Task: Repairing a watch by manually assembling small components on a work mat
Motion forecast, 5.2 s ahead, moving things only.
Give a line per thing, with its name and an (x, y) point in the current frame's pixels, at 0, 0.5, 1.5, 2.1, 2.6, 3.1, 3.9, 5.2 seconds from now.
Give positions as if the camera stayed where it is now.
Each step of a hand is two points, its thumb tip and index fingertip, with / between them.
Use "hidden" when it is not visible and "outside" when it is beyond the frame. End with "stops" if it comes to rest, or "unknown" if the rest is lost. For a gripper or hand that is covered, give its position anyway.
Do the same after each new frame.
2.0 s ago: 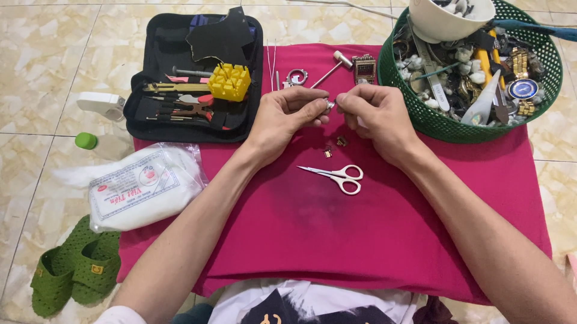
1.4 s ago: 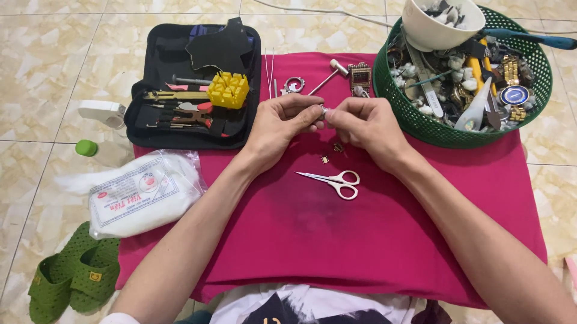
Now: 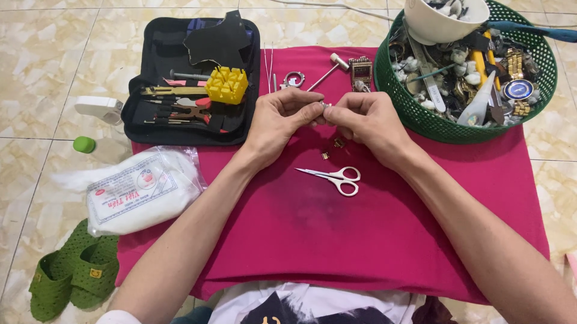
right hand: (326, 111)/(329, 121) (327, 109)/(331, 121) (331, 102)/(333, 114) (339, 97)/(336, 106) (329, 109)/(327, 116) (333, 104)/(334, 111) (330, 107)/(329, 115) (331, 105)/(331, 115)

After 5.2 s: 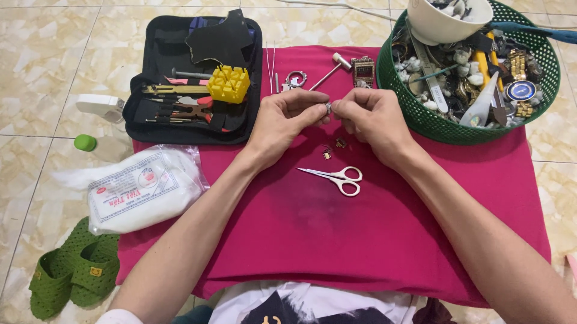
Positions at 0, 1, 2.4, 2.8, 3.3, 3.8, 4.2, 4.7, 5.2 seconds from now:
small black scrap of sandpaper: hidden hidden (337, 94) (341, 101) (332, 105) hidden hidden hidden hidden
right hand: (333, 105)/(333, 115) (334, 111)/(334, 118) (343, 97)/(336, 104) (343, 100)/(339, 98) (336, 107)/(334, 109) (333, 110)/(332, 115) (335, 114)/(334, 119) stops

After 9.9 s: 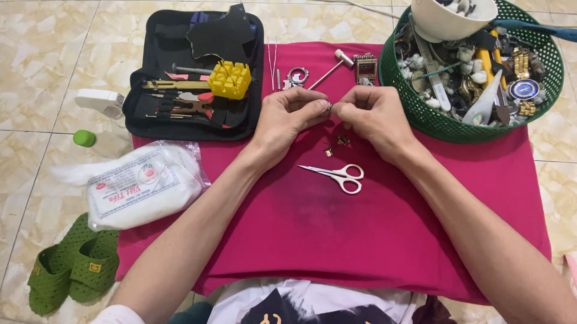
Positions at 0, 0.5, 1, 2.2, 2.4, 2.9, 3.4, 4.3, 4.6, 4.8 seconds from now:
right hand: (338, 111)/(335, 114) (340, 107)/(341, 113) (340, 107)/(339, 113) (343, 103)/(344, 111) (345, 100)/(344, 107) (343, 102)/(342, 109) (342, 103)/(341, 110) (338, 104)/(337, 110) stops

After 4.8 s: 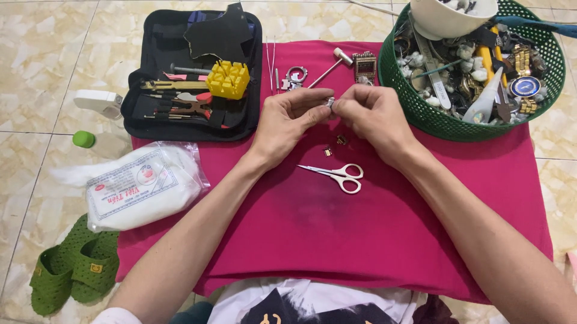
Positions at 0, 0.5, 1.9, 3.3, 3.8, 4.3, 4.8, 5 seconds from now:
right hand: (336, 106)/(334, 112) (338, 103)/(338, 109) (341, 94)/(338, 102) (338, 98)/(341, 105) stops

